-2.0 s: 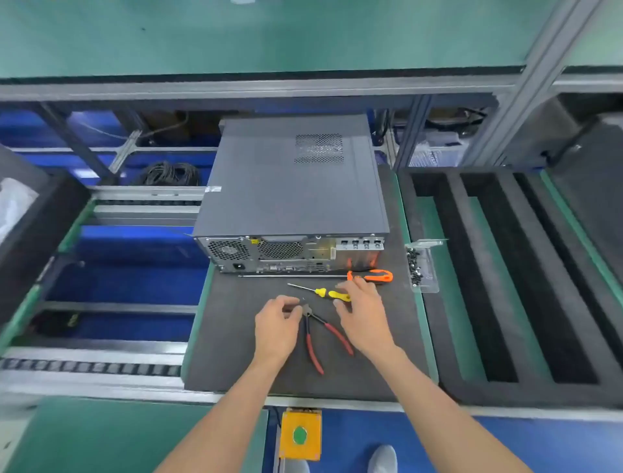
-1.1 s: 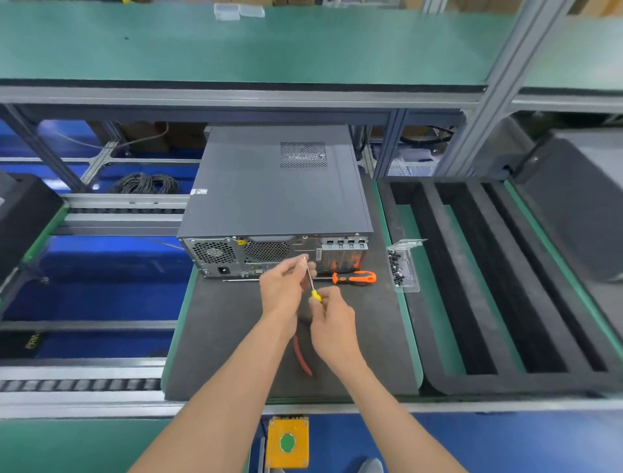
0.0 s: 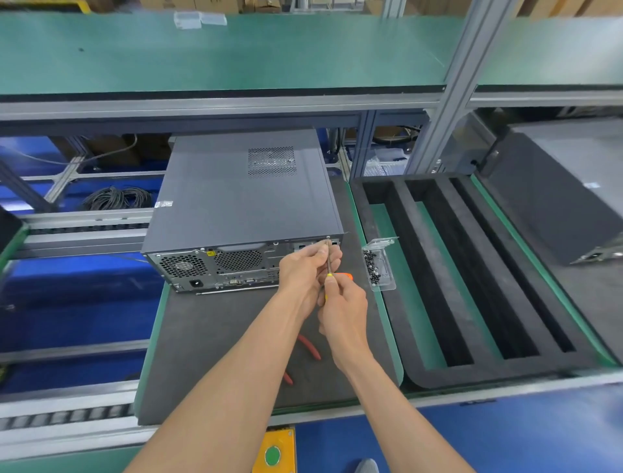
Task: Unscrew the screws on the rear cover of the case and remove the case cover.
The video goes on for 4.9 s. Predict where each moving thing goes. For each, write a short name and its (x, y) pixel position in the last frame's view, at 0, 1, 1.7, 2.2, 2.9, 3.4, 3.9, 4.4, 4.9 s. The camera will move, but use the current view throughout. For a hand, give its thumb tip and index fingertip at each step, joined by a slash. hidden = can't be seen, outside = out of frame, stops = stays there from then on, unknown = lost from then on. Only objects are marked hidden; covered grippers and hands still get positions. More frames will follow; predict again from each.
right hand: (330, 277)/(316, 289) (338, 267)/(327, 290) (328, 274)/(331, 279) (333, 263)/(328, 276) (339, 262)/(328, 275) (331, 266)/(329, 277) (339, 268)/(327, 281) (331, 264)/(326, 281) (329, 274)/(329, 283)

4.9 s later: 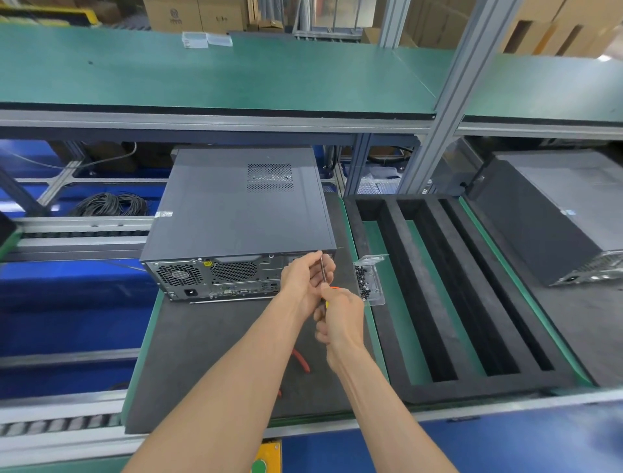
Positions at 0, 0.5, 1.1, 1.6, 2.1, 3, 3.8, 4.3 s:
yellow-handled screwdriver: (325, 287) (277, 307) (194, 299) (193, 300) (194, 305) (194, 302) (196, 302) (194, 311)
left hand: (323, 256)/(328, 258) (239, 282)/(248, 288) (192, 271)/(202, 268) (195, 277)/(202, 266) (194, 269)/(204, 266) (201, 267)/(207, 266) stops
right hand: (321, 288)/(321, 297) (279, 303)/(270, 317) (198, 300)/(183, 315) (199, 302)/(181, 315) (196, 294)/(173, 302) (195, 292)/(178, 307) (196, 297)/(186, 310) (190, 289)/(184, 310)

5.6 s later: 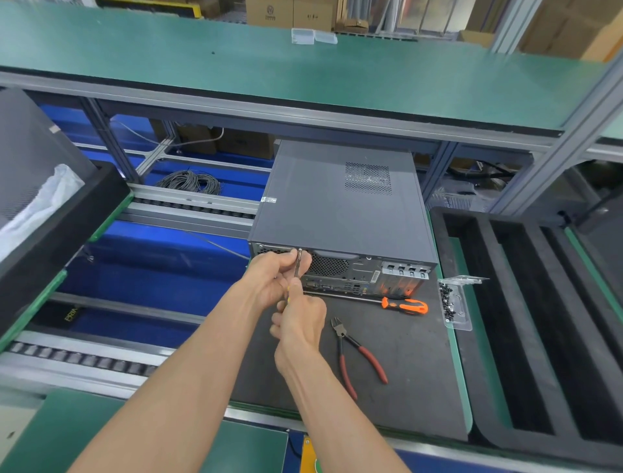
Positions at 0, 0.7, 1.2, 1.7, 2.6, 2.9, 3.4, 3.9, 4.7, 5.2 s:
yellow-handled screwdriver: (296, 273) (294, 284) (295, 287) (302, 287) (361, 273) (365, 264) (360, 265) (367, 268) (403, 210) (385, 210)
gray vented case cover: (344, 197) (344, 197) (344, 197) (344, 197) (347, 196) (346, 196) (344, 202) (343, 201) (366, 181) (391, 162)
left hand: (299, 254)/(304, 254) (299, 253)/(304, 253) (302, 250)/(305, 253) (303, 250)/(304, 248) (332, 242)/(330, 260) (335, 244)/(331, 256) (330, 254)/(317, 269) (321, 251)/(306, 259) (339, 210)/(324, 218) (358, 185)/(339, 190)
right hand: (291, 280)/(283, 298) (295, 283)/(285, 297) (298, 276)/(286, 294) (293, 288)/(290, 297) (345, 256)/(342, 265) (344, 244)/(342, 257) (340, 252)/(344, 264) (339, 257)/(346, 266) (390, 232)/(399, 207) (426, 223)/(421, 211)

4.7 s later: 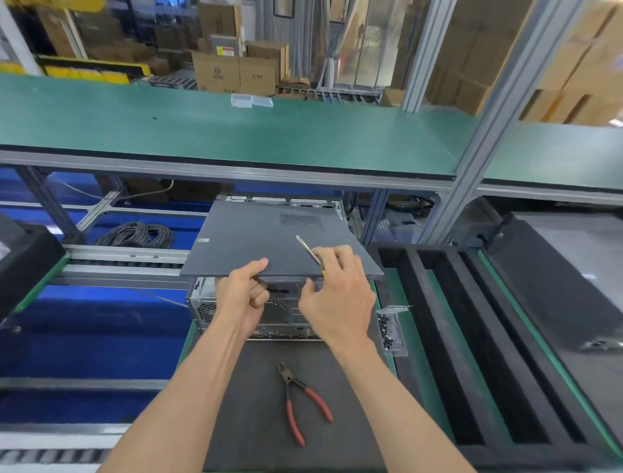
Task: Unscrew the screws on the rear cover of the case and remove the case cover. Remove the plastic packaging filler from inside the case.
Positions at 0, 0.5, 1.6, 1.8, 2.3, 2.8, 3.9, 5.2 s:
yellow-handled screwdriver: (316, 259) (303, 260) (549, 236) (551, 240) (537, 249) (556, 272) (427, 276) (427, 331)
gray vented case cover: (280, 239) (297, 226) (501, 269) (503, 278) (488, 292) (502, 308) (507, 306) (507, 306)
left hand: (267, 263)/(252, 272) (278, 241)/(259, 248) (437, 249)/(440, 262) (440, 251)/(442, 264) (444, 256)/(446, 267) (445, 259)/(449, 269) (391, 258)/(398, 274) (401, 333)/(409, 324)
right hand: (309, 280)/(312, 258) (339, 268)/(332, 259) (551, 260)/(558, 257) (547, 262)/(553, 260) (536, 266)/(547, 261) (569, 291)/(574, 286) (425, 278)/(419, 288) (427, 339)/(420, 345)

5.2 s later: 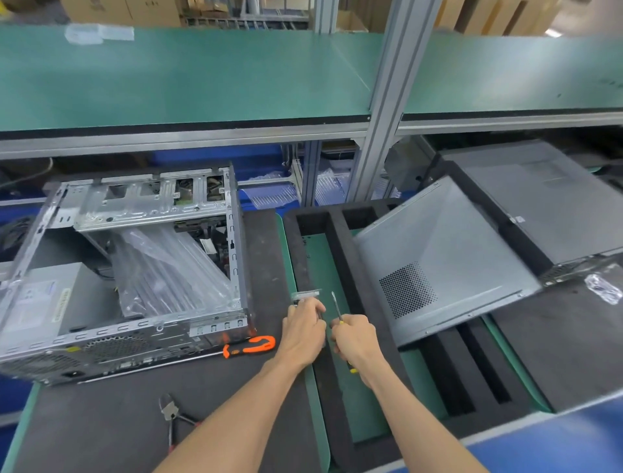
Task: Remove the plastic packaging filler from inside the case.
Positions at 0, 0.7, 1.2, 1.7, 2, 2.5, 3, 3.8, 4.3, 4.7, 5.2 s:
yellow-handled screwdriver: (341, 321) (344, 287) (236, 246) (186, 265) (184, 264) (182, 244) (177, 228) (213, 214) (240, 204) (359, 214) (372, 225)
translucent plastic packaging filler: (167, 273) (167, 273) (167, 273) (170, 274) (169, 276) (166, 274) (171, 272) (143, 290) (232, 283) (338, 260) (394, 274)
left hand: (313, 327)/(323, 313) (319, 299)/(326, 311) (200, 247)/(206, 258) (168, 251)/(109, 264) (170, 252)/(119, 262) (144, 259)/(115, 258) (136, 250)/(134, 253) (117, 239)/(124, 238) (218, 253)/(201, 233) (333, 252)/(342, 250) (387, 274)/(378, 259)
right hand: (341, 330)/(333, 339) (340, 294)/(330, 283) (229, 256)/(224, 261) (186, 274)/(183, 255) (178, 274)/(171, 272) (179, 259)/(155, 252) (159, 241)/(141, 228) (158, 212)/(164, 227) (190, 235)/(212, 226) (325, 246)/(339, 226) (388, 259)/(403, 247)

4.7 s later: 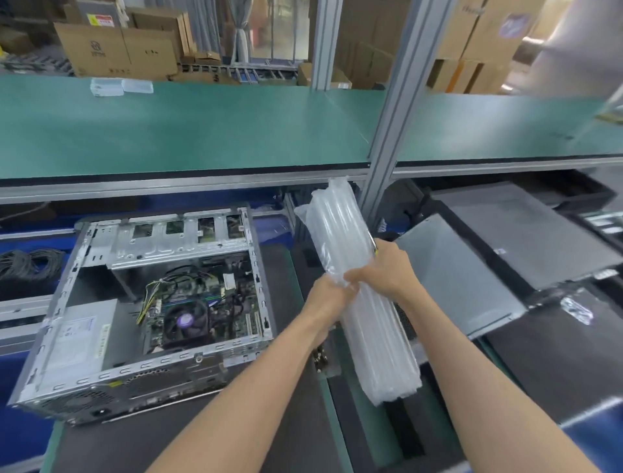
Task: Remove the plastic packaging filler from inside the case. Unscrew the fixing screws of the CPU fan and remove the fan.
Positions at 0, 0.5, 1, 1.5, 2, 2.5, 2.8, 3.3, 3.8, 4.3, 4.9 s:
yellow-handled screwdriver: (376, 250) (383, 258) (388, 265) (393, 271) (248, 255) (214, 311) (200, 294) (206, 281) (201, 285) (201, 286) hidden
translucent plastic packaging filler: (358, 291) (402, 302) (393, 329) (402, 324) (384, 305) stops
left hand: (354, 283)/(362, 282) (396, 302)/(387, 288) (384, 322)/(388, 307) (381, 301)/(375, 280) (234, 236)/(237, 229) (173, 308)/(183, 307) (177, 315)/(186, 313) (204, 328)/(206, 294) stops
right hand: (348, 278)/(358, 261) (396, 289)/(408, 277) (376, 304)/(389, 300) (393, 278)/(391, 276) (254, 256)/(249, 265) (215, 316)/(210, 307) (204, 285)/(203, 283) (204, 268)/(203, 268) (197, 275)/(199, 273) (194, 275)/(199, 270) (195, 286)/(191, 277)

